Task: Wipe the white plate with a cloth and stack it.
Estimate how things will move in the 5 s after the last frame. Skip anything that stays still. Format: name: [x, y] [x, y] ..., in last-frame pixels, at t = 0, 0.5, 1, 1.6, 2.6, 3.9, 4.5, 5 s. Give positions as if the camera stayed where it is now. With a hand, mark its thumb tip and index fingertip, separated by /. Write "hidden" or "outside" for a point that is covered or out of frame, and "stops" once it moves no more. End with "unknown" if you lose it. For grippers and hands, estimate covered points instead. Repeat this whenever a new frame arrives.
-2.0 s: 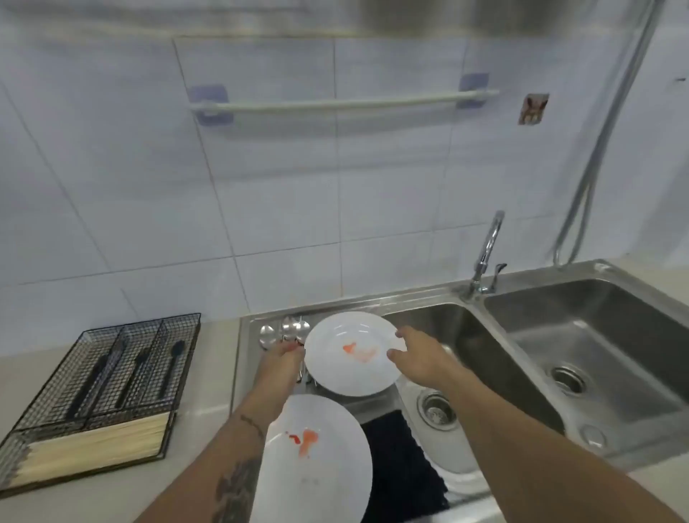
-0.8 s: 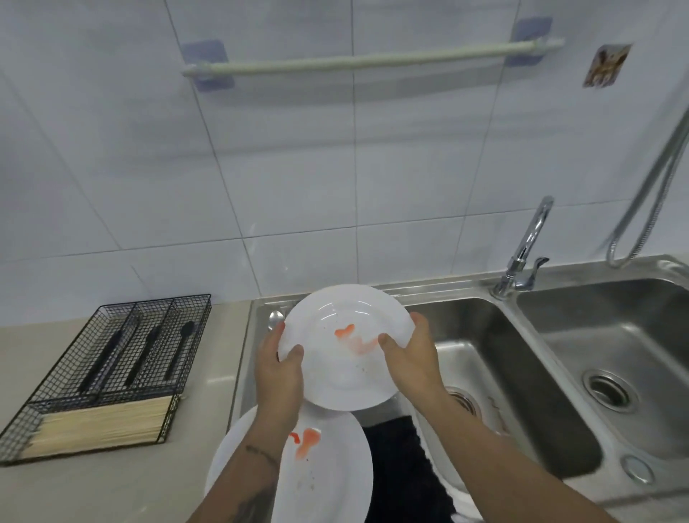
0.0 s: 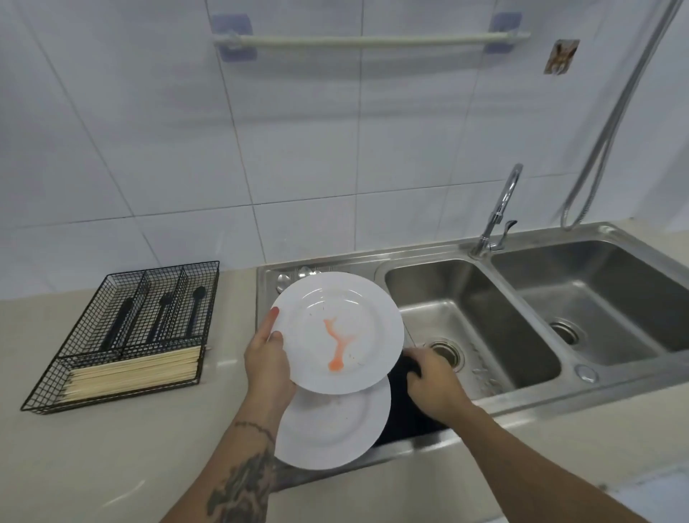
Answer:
white plate: [337, 332] [334, 340] [344, 334] [406, 312] [463, 298] [397, 313] [375, 298] [374, 288]
black cloth: [404, 401] [414, 380] [412, 366] [476, 340] [436, 304] [405, 270] [389, 297] [376, 238]
left hand: [278, 337]/[277, 310] [278, 342]/[271, 313] [292, 338]/[280, 312] [365, 303]/[357, 278] [406, 287]/[417, 260] [332, 291]/[342, 263] [308, 272]/[317, 248] [304, 262]/[307, 239]
right hand: [413, 376]/[398, 351] [399, 396]/[397, 362] [436, 379]/[421, 350] [492, 324]/[489, 323] [454, 311]/[441, 280] [414, 303]/[417, 261] [404, 325]/[389, 284] [380, 269]/[376, 224]

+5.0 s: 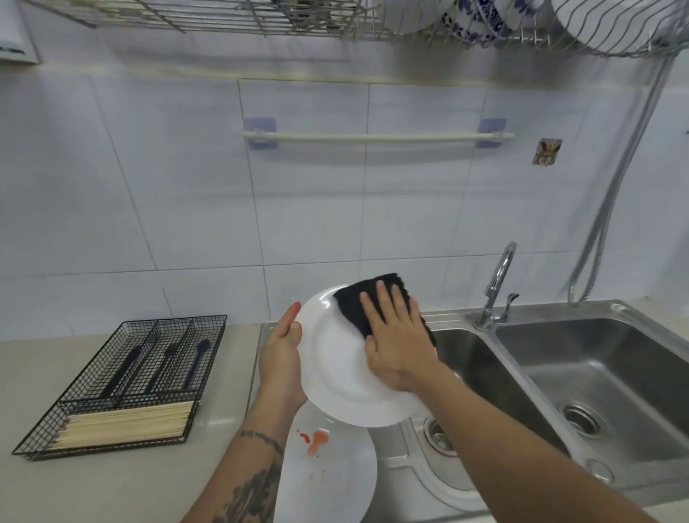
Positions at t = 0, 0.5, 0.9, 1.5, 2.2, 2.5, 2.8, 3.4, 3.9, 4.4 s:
white plate: [362, 355] [363, 346] [370, 341] [370, 352] [353, 345] [356, 331] [365, 316] [372, 350] [380, 340] [383, 339]
black cloth: [371, 304] [382, 301] [367, 348] [379, 327] [374, 347] [347, 359] [367, 330] [399, 306] [418, 291] [396, 283]
left hand: [296, 325]/[301, 303] [299, 319]/[307, 299] [308, 316]/[319, 295] [303, 325]/[310, 302] [294, 315]/[297, 294] [296, 316]/[298, 293] [298, 324]/[315, 298] [341, 309]/[353, 285] [346, 295]/[355, 268] [346, 292]/[353, 256]
right hand: [369, 336]/[368, 292] [394, 329]/[387, 289] [351, 377]/[343, 336] [369, 355]/[367, 312] [370, 375]/[367, 338] [363, 403]/[340, 366] [397, 351]/[376, 332] [412, 356]/[399, 302] [404, 323]/[418, 274] [377, 303]/[388, 258]

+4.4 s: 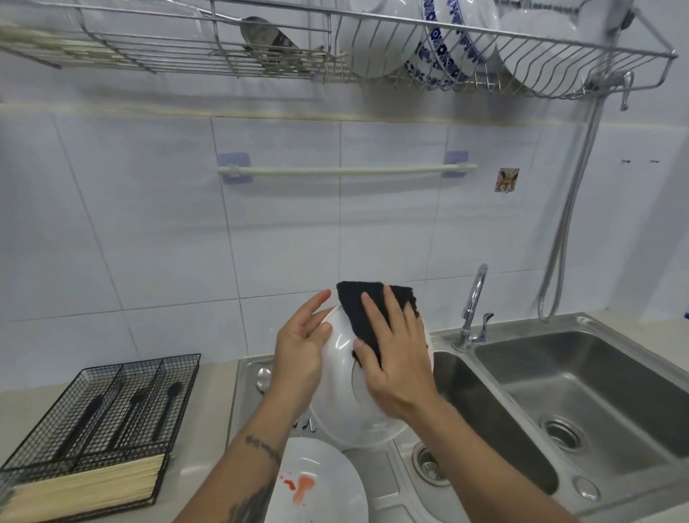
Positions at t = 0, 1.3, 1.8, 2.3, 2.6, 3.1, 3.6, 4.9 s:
white plate: [367, 374] [363, 362] [362, 365] [355, 342] [350, 377] [327, 340] [323, 360] outside
black cloth: [377, 315] [377, 303] [343, 311] [367, 352] [360, 309] [355, 335] [357, 396] [202, 498]
left hand: [327, 327]/[333, 290] [309, 333]/[302, 302] [305, 335]/[301, 305] [306, 331]/[293, 304] [316, 335]/[314, 299] [303, 332]/[310, 305] [268, 360]/[257, 329] outside/[34, 515]
right hand: [360, 337]/[368, 291] [368, 312]/[369, 283] [330, 331]/[322, 298] [343, 380]/[353, 335] [349, 322]/[347, 286] [369, 349]/[358, 334] [358, 406]/[346, 384] [230, 503]/[169, 485]

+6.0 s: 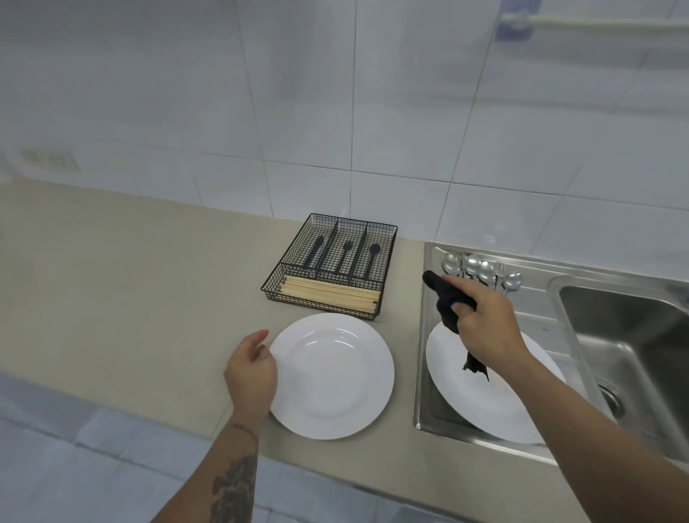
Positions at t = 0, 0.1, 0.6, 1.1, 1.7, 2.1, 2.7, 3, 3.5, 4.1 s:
white plate: [328, 375] [363, 324] stops
white plate: [493, 381] [493, 381] [483, 377] [470, 367] [558, 309] [609, 316] [646, 321] [658, 338] [659, 326] [612, 318]
black cloth: [452, 307] [469, 305] [574, 338] [597, 346] [681, 325] outside outside outside outside [635, 292]
left hand: [263, 355]/[268, 334] [276, 339]/[282, 318] [447, 362]/[430, 340] [436, 352]/[420, 337] [532, 281]/[527, 255] [606, 275]/[615, 252] [668, 280]/[686, 259] [650, 292]/[669, 270] [629, 278]/[654, 255] [576, 264]/[589, 241]
right hand: [460, 305]/[439, 277] [478, 304]/[456, 275] [581, 338]/[556, 308] [605, 350]/[579, 320] outside/[676, 309] outside outside outside outside/[676, 311] [637, 322]/[628, 292]

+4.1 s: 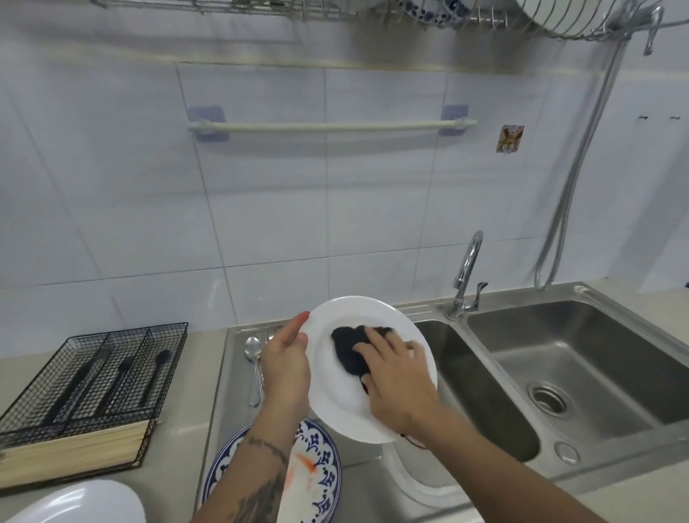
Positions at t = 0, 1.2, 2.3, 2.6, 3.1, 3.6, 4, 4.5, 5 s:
white plate: [366, 369] [360, 357] [374, 347] [374, 351] [370, 341] [363, 336] [341, 304] [342, 326] [392, 345]
black cloth: [357, 348] [391, 350] [332, 329] [372, 290] [346, 351] [400, 298] [360, 331] [381, 337] [403, 303]
left hand: [302, 339]/[308, 313] [302, 321]/[309, 298] [311, 312]/[307, 285] [308, 311]/[300, 284] [309, 305]/[303, 281] [297, 302]/[288, 276] [274, 306]/[262, 286] [308, 338]/[314, 298] [352, 310]/[359, 278]
right hand: [363, 378]/[355, 349] [379, 377]/[384, 331] [326, 356]/[326, 306] [362, 315]/[360, 271] [341, 377]/[338, 328] [396, 325]/[396, 281] [363, 369]/[356, 317] [399, 352]/[383, 331] [396, 346]/[398, 293]

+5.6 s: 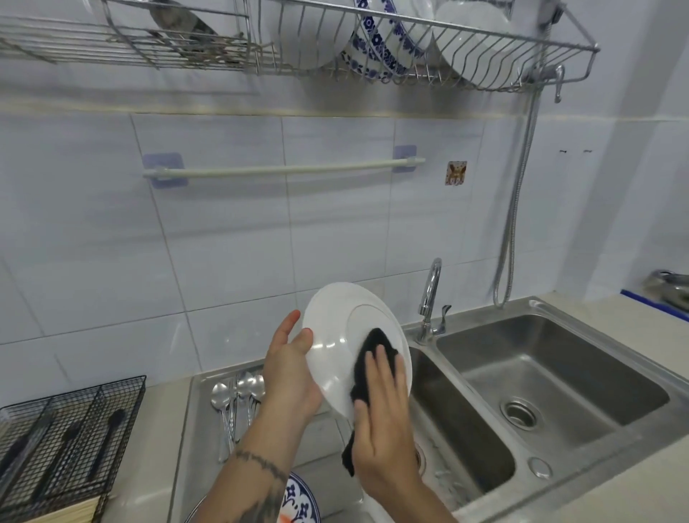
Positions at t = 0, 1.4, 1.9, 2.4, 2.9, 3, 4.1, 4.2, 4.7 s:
white plate: [355, 354] [323, 364] [305, 388] [295, 366] [294, 387] [305, 393] [238, 440] [212, 457] outside
black cloth: [372, 367] [318, 369] [323, 352] [332, 369] [350, 444] [344, 409] [219, 441] [202, 449] outside
left hand: [311, 332]/[301, 308] [273, 347]/[267, 332] [277, 357]/[270, 329] [260, 348]/[274, 323] [234, 378]/[224, 349] [245, 377]/[239, 351] [149, 432]/[145, 404] [112, 453]/[109, 424] outside
right hand: [360, 395]/[370, 349] [311, 391]/[307, 352] [319, 339]/[316, 308] [342, 366]/[328, 351] [341, 411]/[325, 400] [348, 396]/[333, 388] [221, 480]/[188, 447] [194, 486]/[170, 447] outside

